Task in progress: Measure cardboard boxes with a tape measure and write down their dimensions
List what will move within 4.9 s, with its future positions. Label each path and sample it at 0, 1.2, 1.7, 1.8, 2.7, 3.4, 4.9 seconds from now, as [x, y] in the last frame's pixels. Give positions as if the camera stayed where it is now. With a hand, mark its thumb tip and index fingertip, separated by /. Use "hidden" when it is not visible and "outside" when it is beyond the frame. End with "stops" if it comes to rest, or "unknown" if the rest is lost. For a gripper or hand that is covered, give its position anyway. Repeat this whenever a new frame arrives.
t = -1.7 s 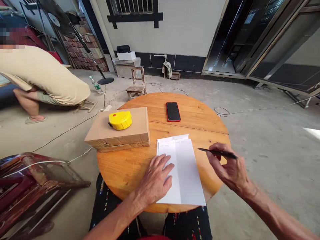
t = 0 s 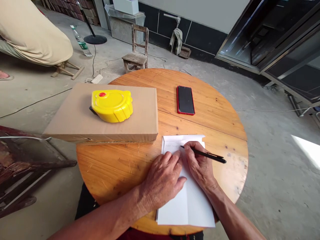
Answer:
black pen: [205, 154] [208, 155] [208, 153] [208, 153] [204, 154] [210, 153] [211, 150]
left hand: [183, 176]/[183, 165] [183, 172]/[184, 160] [182, 169]/[183, 161] stops

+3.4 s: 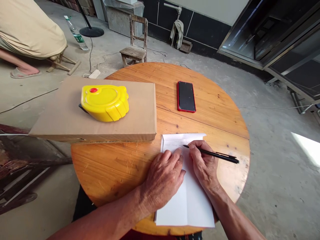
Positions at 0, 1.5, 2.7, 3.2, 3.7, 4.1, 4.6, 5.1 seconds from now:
left hand: [182, 169]/[184, 158] [181, 168]/[184, 160] [185, 170]/[181, 164] [186, 170]/[180, 165] [186, 170]/[181, 164] [184, 169]/[183, 162] [180, 168]/[184, 159] [180, 169]/[184, 159]

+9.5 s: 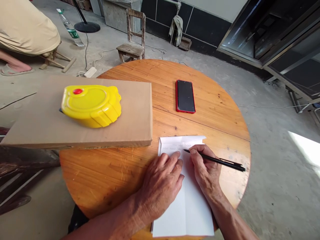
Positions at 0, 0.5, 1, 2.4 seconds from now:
black pen: [215, 160] [211, 158] [210, 158] [209, 163]
left hand: [179, 173]/[183, 163] [179, 173]/[183, 163] [179, 173]/[182, 164] [184, 195]/[183, 171]
right hand: [194, 149]/[191, 155] [191, 149]/[188, 153] [191, 149]/[188, 154] [217, 161]/[205, 148]

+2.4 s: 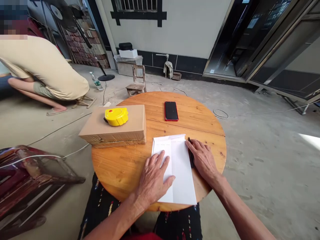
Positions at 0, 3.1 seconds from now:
left hand: [172, 175]/[170, 158] outside/[222, 239]
right hand: [195, 149]/[186, 142] [207, 146]/[203, 142]

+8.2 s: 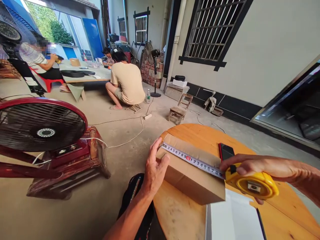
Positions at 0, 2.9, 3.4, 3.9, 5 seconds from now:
yellow tape measure: [251, 183] hidden hidden [238, 227] hidden
left hand: [166, 154]/[162, 140] [172, 164]/[168, 148] [171, 164]/[164, 145] [165, 171]/[155, 149] [165, 166]/[165, 153]

